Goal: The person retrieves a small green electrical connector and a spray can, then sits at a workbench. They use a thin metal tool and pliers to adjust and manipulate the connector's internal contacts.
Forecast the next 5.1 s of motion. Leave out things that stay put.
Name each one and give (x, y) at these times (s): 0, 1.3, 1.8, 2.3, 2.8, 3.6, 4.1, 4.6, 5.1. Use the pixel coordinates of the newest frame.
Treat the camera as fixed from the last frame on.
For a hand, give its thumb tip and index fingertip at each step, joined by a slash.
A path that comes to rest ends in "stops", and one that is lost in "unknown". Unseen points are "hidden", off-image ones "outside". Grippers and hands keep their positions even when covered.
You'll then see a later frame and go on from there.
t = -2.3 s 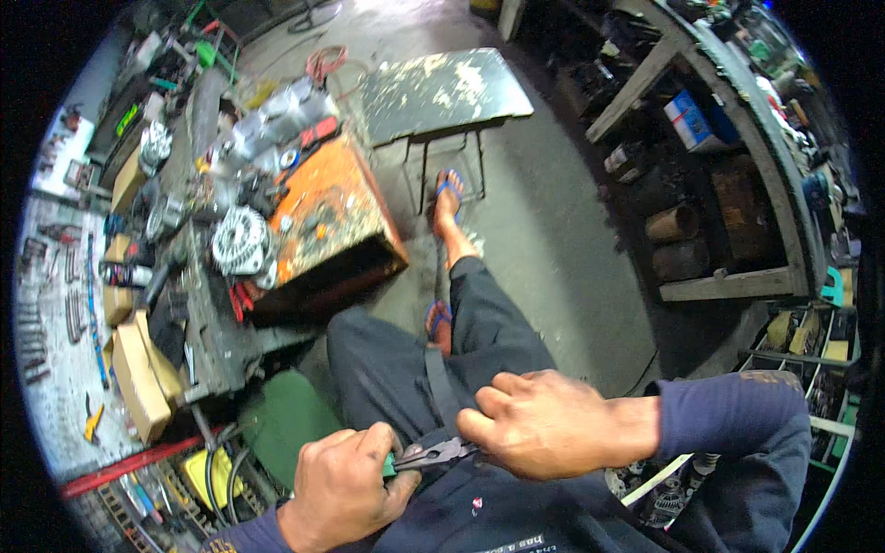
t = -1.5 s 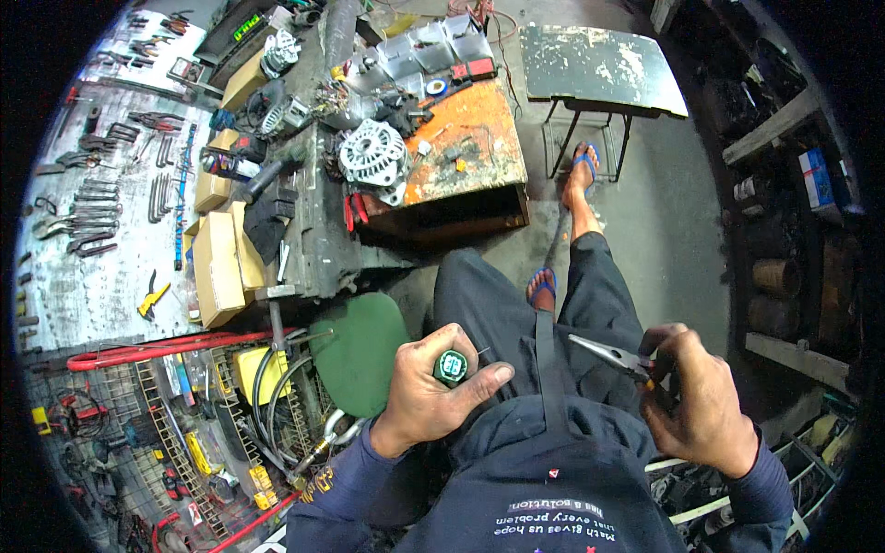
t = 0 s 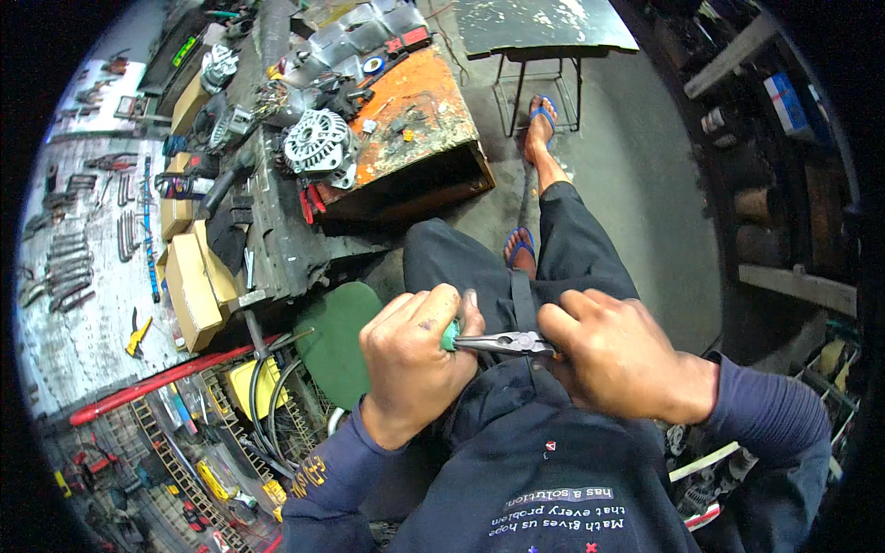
small green electrical connector with wires: (451, 336) (457, 348) (459, 352) (471, 342) (453, 307) (466, 377) (470, 371) (467, 374) (475, 383)
needle-nose pliers: (526, 343) (545, 339) (542, 351) (537, 360) (528, 289) (552, 411) (571, 377) (565, 364) (564, 366)
left hand: (475, 300)/(448, 325) (534, 370)/(473, 333) (537, 382)/(479, 334) (526, 363)/(482, 327) (495, 301)/(472, 294) (511, 417)/(491, 360) (520, 393)/(485, 348) (505, 421)/(490, 355) (512, 435)/(502, 365)
right hand: (558, 355)/(555, 330) (615, 362)/(624, 330) (615, 355)/(625, 323) (598, 381)/(617, 337) (584, 332)/(599, 296) (580, 448)/(590, 445) (553, 435)/(558, 454) (612, 417)/(627, 392) (631, 405)/(638, 372)

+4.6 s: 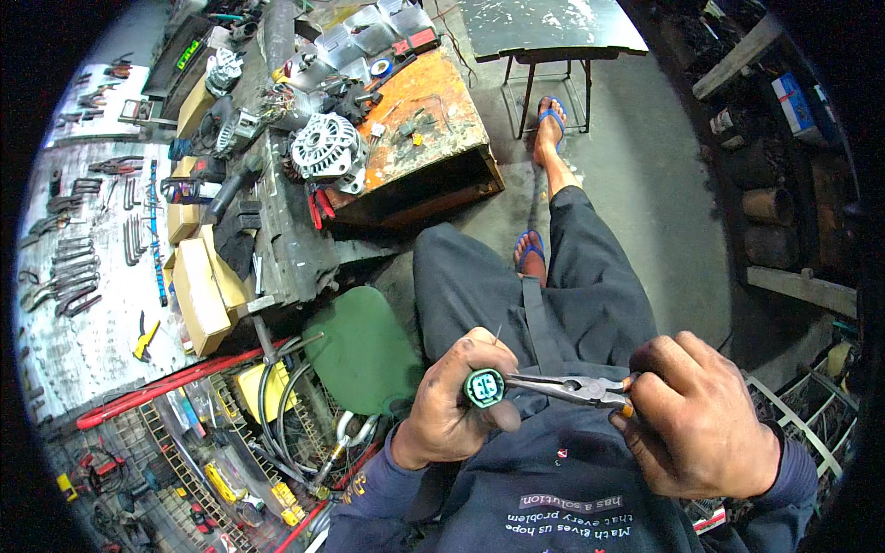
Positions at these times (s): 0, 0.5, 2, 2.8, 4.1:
small green electrical connector with wires: (484, 387) (492, 396) (490, 398) (404, 280) (478, 358)
needle-nose pliers: (590, 391) (593, 391) (584, 389) (455, 119) (447, 115)
thin metal pick: (498, 333) (506, 343) (513, 351) hidden (591, 332)
left hand: (522, 434)/(507, 367) (528, 448)/(519, 378) (529, 433)/(514, 382) (367, 274)/(432, 295) (421, 358)/(511, 327)
right hand: (626, 430)/(642, 406) (646, 419)/(653, 386) (653, 429)/(662, 392) (458, 142)/(468, 122) (618, 341)/(596, 326)

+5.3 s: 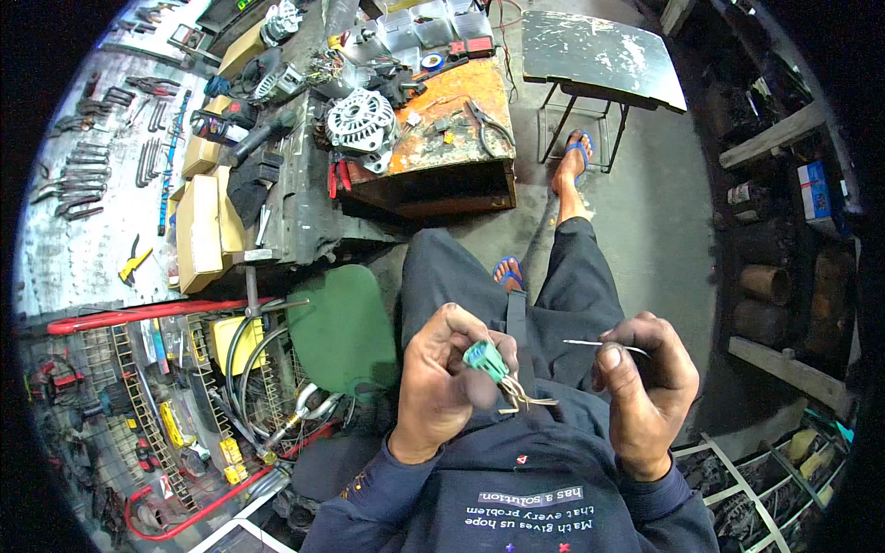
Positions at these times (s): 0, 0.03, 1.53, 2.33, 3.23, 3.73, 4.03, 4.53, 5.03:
small green electrical connector with wires: (485, 361) (491, 367) (506, 361) (510, 361) (511, 360) (504, 350) (496, 357) (493, 354) (494, 347)
left hand: (486, 396)/(483, 339) (501, 407)/(488, 343) (499, 386)/(514, 338) (486, 394)/(514, 345) (494, 375)/(522, 349) (509, 367)/(518, 350) (513, 370)/(504, 348) (522, 363)/(501, 340) (514, 358)/(502, 343)
right hand: (600, 350)/(605, 342) (597, 358)/(605, 349) (523, 406)/(545, 368) (522, 412)/(545, 368) (505, 402)/(532, 362) (512, 374)/(525, 374) (522, 364)/(525, 378) (527, 356)/(518, 373) (521, 341)/(523, 360)

